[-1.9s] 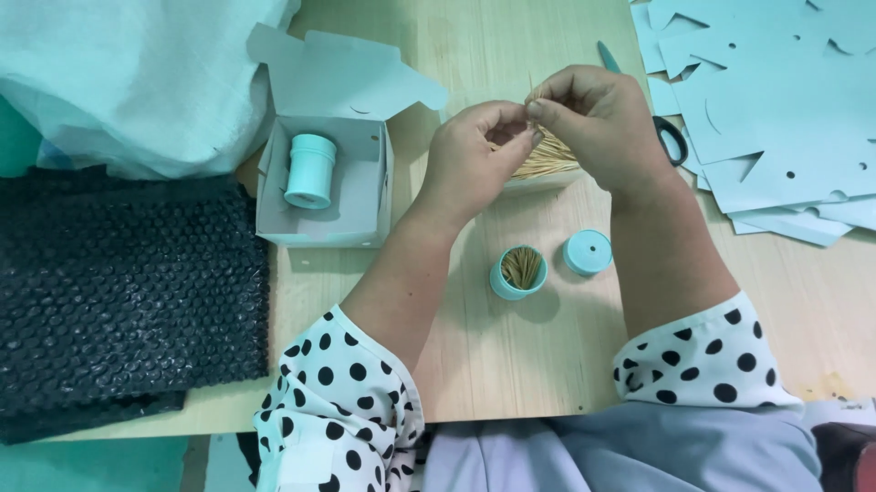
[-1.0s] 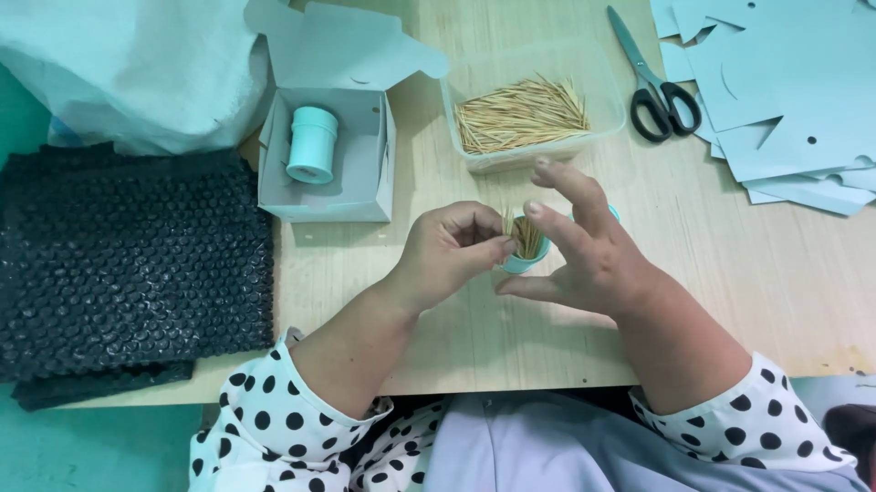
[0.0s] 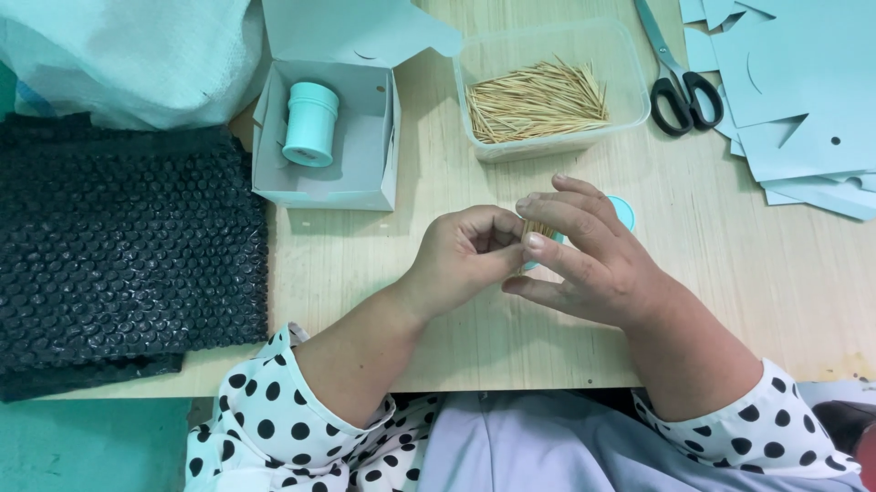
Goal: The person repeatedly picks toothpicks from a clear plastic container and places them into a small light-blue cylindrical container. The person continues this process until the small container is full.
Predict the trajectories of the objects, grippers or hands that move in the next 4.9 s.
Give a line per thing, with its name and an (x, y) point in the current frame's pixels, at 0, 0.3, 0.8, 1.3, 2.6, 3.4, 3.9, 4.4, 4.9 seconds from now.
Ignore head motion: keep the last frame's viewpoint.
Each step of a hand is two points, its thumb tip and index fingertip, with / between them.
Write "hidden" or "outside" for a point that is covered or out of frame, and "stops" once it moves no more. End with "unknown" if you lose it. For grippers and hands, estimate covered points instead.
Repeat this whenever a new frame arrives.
left hand: (533, 249)/(530, 242) (534, 250)/(532, 243) (535, 251)/(535, 246) (540, 248)/(546, 235) (499, 228)/(524, 229) (494, 199)/(497, 170) (511, 99)/(516, 113) (524, 95)/(499, 120) (517, 43)/(532, 14)
right hand: (503, 274)/(516, 239) (501, 283)/(527, 229) (533, 246)/(539, 211) (550, 231)/(552, 232) (557, 216)/(548, 217) (546, 89)/(536, 91) (539, 113)/(538, 101) (545, 107)/(543, 109) (569, 70)/(563, 65)

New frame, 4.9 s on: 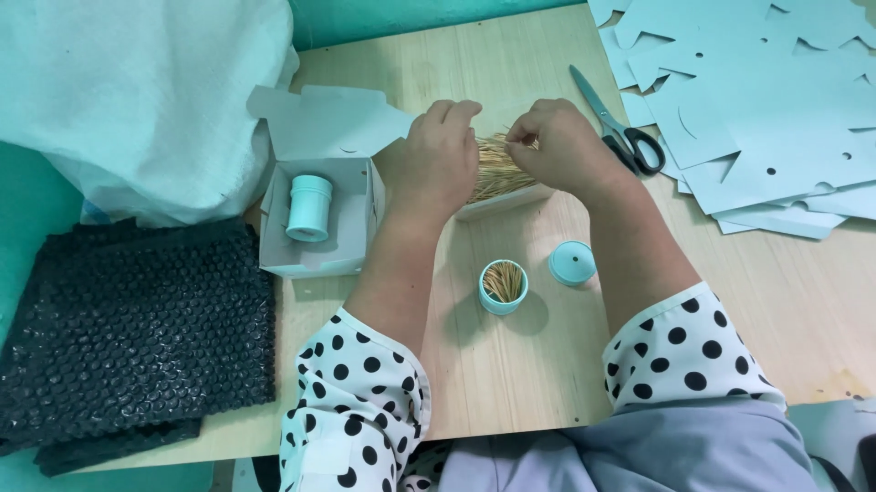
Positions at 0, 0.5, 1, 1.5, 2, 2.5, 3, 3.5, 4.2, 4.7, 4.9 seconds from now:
small bunch of toothpicks: (502, 144) (508, 112) (487, 115) (480, 118) (463, 188) (447, 275) (463, 286) (465, 294) (474, 301) (489, 283) (489, 283)
left hand: (465, 132)/(475, 109) (492, 126)/(484, 103) (497, 120)/(496, 113) (481, 114)/(485, 127) (472, 185)/(477, 185) (448, 262)/(456, 265) (471, 285)/(479, 289) (482, 299)/(488, 306) (481, 310)/(484, 317) (469, 293)/(479, 285) (471, 293)/(479, 282)
right hand: (515, 145)/(511, 141) (520, 123)/(512, 122) (505, 130)/(497, 125) (500, 130)/(498, 135) (492, 208)/(482, 207) (450, 319)/(451, 268) (463, 323)/(440, 262) (470, 316)/(439, 259) (470, 298)/(463, 291) (510, 258)/(507, 260) (503, 260)/(499, 259)

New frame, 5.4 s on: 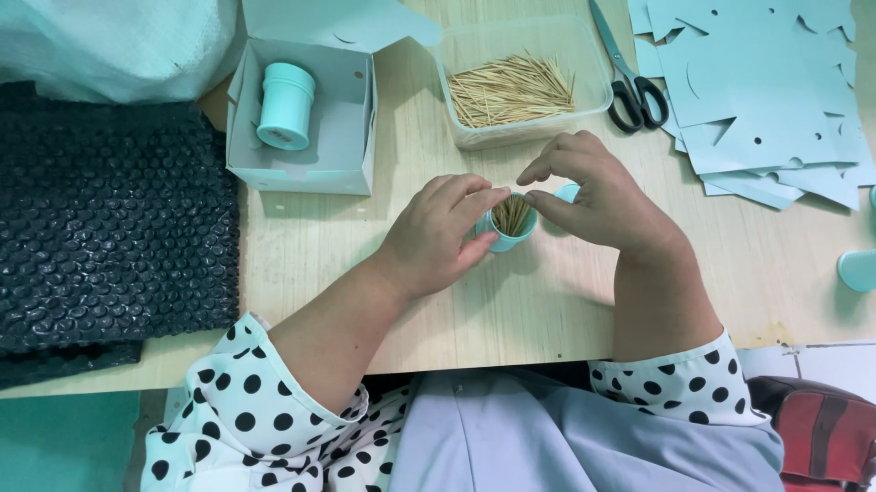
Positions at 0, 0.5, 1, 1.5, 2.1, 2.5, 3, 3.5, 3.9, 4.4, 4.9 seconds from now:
small bunch of toothpicks: hidden hidden hidden hidden hidden hidden (518, 53) (513, 47) (491, 24) (542, 59) (515, 127)
left hand: (496, 233)/(503, 199) (504, 243)/(513, 207) (494, 201)/(500, 170) (475, 128)/(468, 131) (499, 69)/(503, 86) (480, 54)/(497, 43) (471, 23)/outside (511, 45)/(519, 50) (479, 7)/(488, 8) (543, 50)/(546, 50) (517, 111)/(521, 114)
right hand: (524, 198)/(519, 186) (531, 203)/(526, 198) (542, 155)/(541, 149) (526, 98)/(518, 92) (518, 107)/(513, 101) (501, 103)/(503, 93) (522, 64)/(514, 63) (516, 66)/(509, 66) (543, 52)/(536, 51) (547, 19)/(538, 31) (503, 182)/(538, 56)

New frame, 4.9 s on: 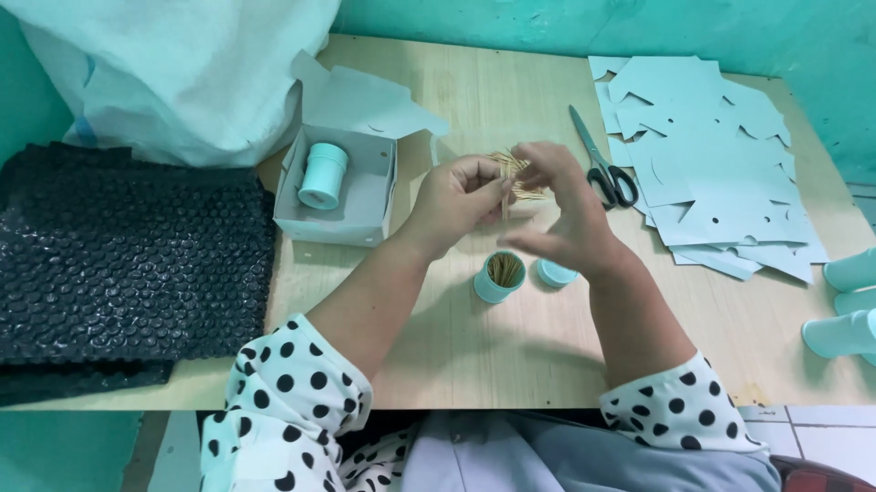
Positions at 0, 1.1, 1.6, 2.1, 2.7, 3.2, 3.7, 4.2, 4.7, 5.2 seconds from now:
small bunch of toothpicks: (505, 195) (496, 261) (503, 261) hidden hidden hidden hidden hidden hidden hidden
left hand: (507, 184)/(510, 186) (494, 270)/(502, 265) (484, 261)/(510, 253) (464, 256)/(491, 251) (467, 255)/(490, 254) (481, 171)/(491, 170) (482, 169)/(478, 189) (479, 159)/(482, 171) (474, 121)/(475, 92) (512, 135)/(514, 131)
right hand: (494, 235)/(520, 145) (500, 262)/(498, 250) (515, 246)/(520, 246) (499, 254)/(499, 255) (514, 243)/(509, 240) (512, 168)/(505, 171) (498, 181)/(501, 177) (499, 177)/(501, 172) (516, 155)/(514, 159) (524, 148)/(517, 150)

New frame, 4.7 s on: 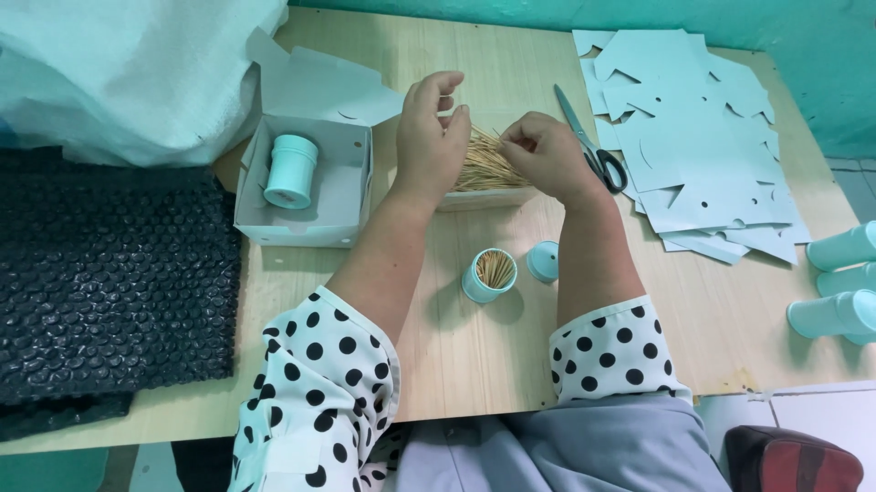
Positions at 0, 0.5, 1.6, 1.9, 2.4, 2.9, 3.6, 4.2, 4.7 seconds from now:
small bunch of toothpicks: (493, 139) (500, 122) (477, 271) (483, 286) (481, 287) (487, 283) hidden hidden hidden
left hand: (459, 110)/(459, 78) (500, 124)/(502, 119) (484, 264)/(486, 272) (493, 282)/(495, 282) (490, 282)/(492, 285) (487, 284)/(492, 287) (496, 287)/(506, 271) (483, 274)/(488, 263) (481, 275)/(483, 259)
right hand: (504, 146)/(502, 149) (513, 138)/(506, 140) (472, 321)/(487, 240) (464, 323)/(467, 258) (467, 320)/(473, 271) (485, 312)/(488, 256) (514, 270)/(517, 267) (495, 259)/(490, 256) (509, 260)/(499, 241)

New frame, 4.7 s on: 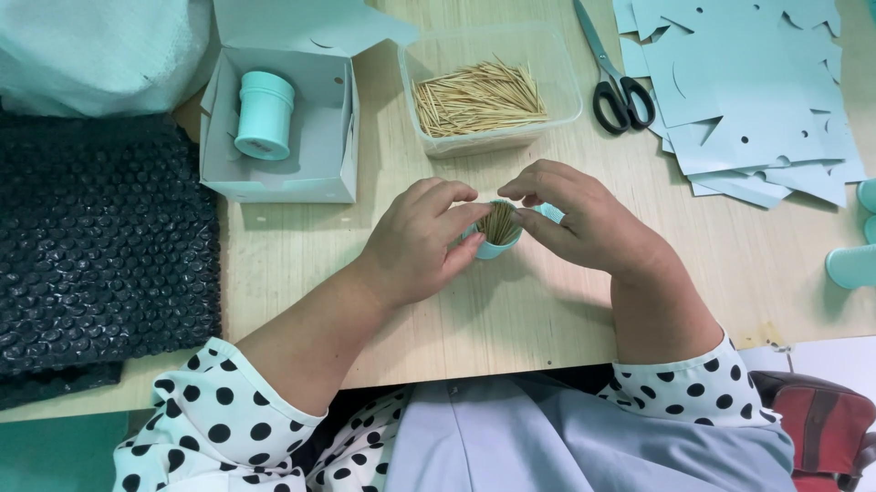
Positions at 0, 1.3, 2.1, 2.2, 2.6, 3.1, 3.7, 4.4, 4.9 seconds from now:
small bunch of toothpicks: hidden hidden hidden (474, 69) (502, 131) (447, 190) (476, 220) (482, 225) (481, 330)
left hand: (481, 232)/(484, 213) (462, 214)/(471, 194) (462, 211)/(469, 189) (462, 211)/(470, 189) (444, 187)/(460, 176) (440, 187)/(447, 189) (473, 209)/(481, 210) (482, 221)/(491, 212) (483, 331)/(492, 329)
right hand: (513, 214)/(501, 193) (483, 105)/(487, 114) (482, 79)/(477, 85) (485, 66)/(480, 73) (509, 106)/(495, 113) (457, 192)/(452, 191) (490, 189)/(486, 185) (482, 195)/(483, 179) (451, 372)/(461, 328)

